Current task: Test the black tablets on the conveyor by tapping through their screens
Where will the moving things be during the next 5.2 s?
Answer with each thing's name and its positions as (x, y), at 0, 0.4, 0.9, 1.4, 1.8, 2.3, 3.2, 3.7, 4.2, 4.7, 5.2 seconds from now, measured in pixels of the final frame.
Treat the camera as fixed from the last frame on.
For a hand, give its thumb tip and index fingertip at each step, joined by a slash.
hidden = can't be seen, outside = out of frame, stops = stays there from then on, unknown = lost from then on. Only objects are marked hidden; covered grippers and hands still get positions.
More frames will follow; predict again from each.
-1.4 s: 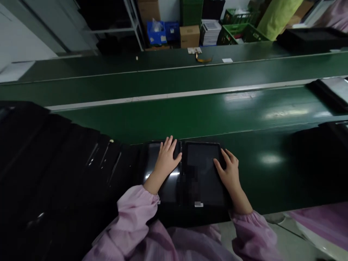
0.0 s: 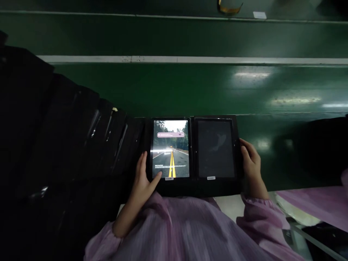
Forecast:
left hand: (158, 169)/(144, 151) (165, 175)/(147, 151) (154, 160)/(141, 144) (157, 169)/(140, 149) (167, 176)/(145, 148) (154, 165)/(138, 148) (151, 171)/(140, 153) (152, 170)/(141, 154) (143, 166)/(140, 153) (141, 166)/(141, 155) (136, 165)/(140, 155)
right hand: (240, 146)/(236, 140) (228, 177)/(219, 173) (225, 162)/(223, 152) (222, 171)/(242, 146) (222, 162)/(243, 145) (216, 175)/(208, 175) (221, 172)/(212, 169) (210, 173)/(203, 172) (230, 151)/(223, 146) (228, 145)/(222, 143) (220, 155)/(213, 155)

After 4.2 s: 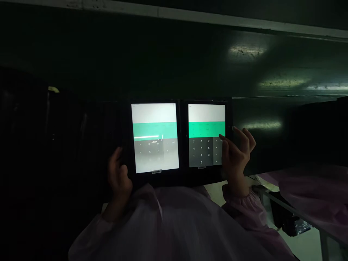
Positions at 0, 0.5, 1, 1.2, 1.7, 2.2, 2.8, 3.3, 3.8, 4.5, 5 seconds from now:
left hand: (123, 162)/(118, 147) (121, 162)/(121, 149) (112, 162)/(119, 149) (112, 163)/(119, 149) (113, 162)/(121, 150) (113, 163)/(121, 150) (113, 161)/(122, 149) (127, 143)/(127, 132) (136, 141)/(129, 131) (128, 140)/(129, 132) (130, 123)/(128, 113)
right hand: (224, 141)/(217, 135) (223, 133)/(215, 131) (213, 145)/(205, 145) (207, 146)/(200, 143) (230, 133)/(223, 129) (224, 133)/(217, 130) (168, 136)/(161, 132) (174, 135)/(166, 132) (165, 143)/(156, 140) (172, 134)/(163, 131) (206, 123)/(199, 120)

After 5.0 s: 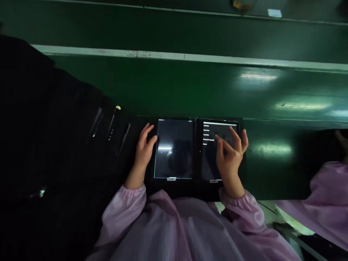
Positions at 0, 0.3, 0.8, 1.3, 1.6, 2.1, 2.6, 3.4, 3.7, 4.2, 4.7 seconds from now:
black tray holding two tablets: hidden hidden hidden hidden hidden hidden hidden outside outside hidden (219, 190)
left hand: (155, 134)/(153, 126) (157, 129)/(155, 124) (155, 132)/(156, 126) (154, 133)/(157, 126) (163, 136)/(156, 124) (158, 125)/(157, 117) (157, 126)/(156, 119) (156, 139)/(152, 130) outside/(130, 227) unknown
right hand: (218, 139)/(212, 136) (229, 147)/(222, 142) (220, 155)/(211, 152) (220, 157)/(213, 160) (227, 150)/(221, 147) (223, 140)/(220, 133) (229, 149)/(220, 144) (231, 147)/(222, 135) (122, 112)/(116, 75) unknown

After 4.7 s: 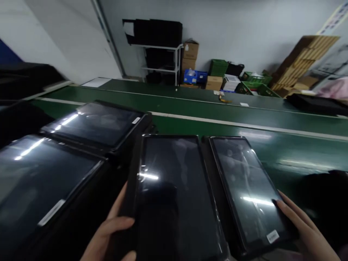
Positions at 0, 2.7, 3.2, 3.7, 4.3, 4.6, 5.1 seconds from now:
black tray holding two tablets: (212, 192) (189, 165) (197, 172) stops
left hand: (144, 225)/(141, 196) (151, 163)/(158, 160) (169, 183)/(157, 163) (162, 169)/(158, 162) (164, 183)/(153, 167) (168, 186)/(153, 166) (166, 177)/(153, 164)

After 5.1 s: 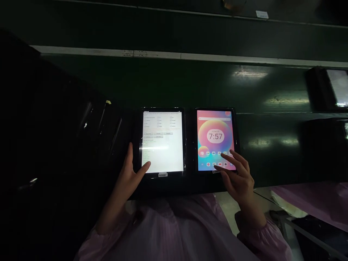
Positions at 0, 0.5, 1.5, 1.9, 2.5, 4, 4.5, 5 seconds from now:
left hand: (148, 158)/(128, 142) (147, 165)/(130, 144) (143, 163)/(131, 141) (136, 155)/(132, 140) (129, 151)/(133, 142) (132, 154)/(135, 144) (141, 141)/(137, 131) (143, 143)/(137, 132)
right hand: (222, 168)/(211, 167) (207, 169)/(200, 167) (225, 154)/(216, 151) (231, 139)/(223, 135) (233, 138)/(225, 134) (228, 138)/(219, 134) (177, 140)/(169, 137) (178, 143)/(169, 139)

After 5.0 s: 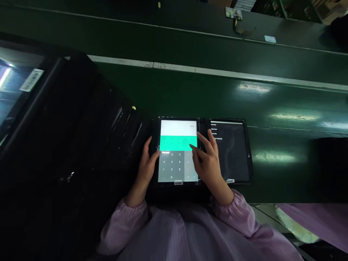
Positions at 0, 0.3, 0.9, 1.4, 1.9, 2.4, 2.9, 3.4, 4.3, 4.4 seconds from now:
left hand: (157, 148)/(151, 137) (161, 150)/(151, 136) (156, 148)/(151, 136) (154, 139)/(153, 130) (161, 130)/(159, 125) (158, 130)/(160, 125) (157, 131)/(159, 124) (157, 135)/(160, 125) (161, 132)/(158, 122) (159, 129)/(158, 123)
right hand: (191, 151)/(183, 147) (181, 158)/(172, 154) (192, 148)/(184, 144) (225, 140)/(218, 135) (246, 148)/(238, 141) (226, 158)/(216, 158) (218, 161)/(209, 161) (217, 162)/(208, 161) (224, 138)/(220, 132) (224, 137)/(220, 131)

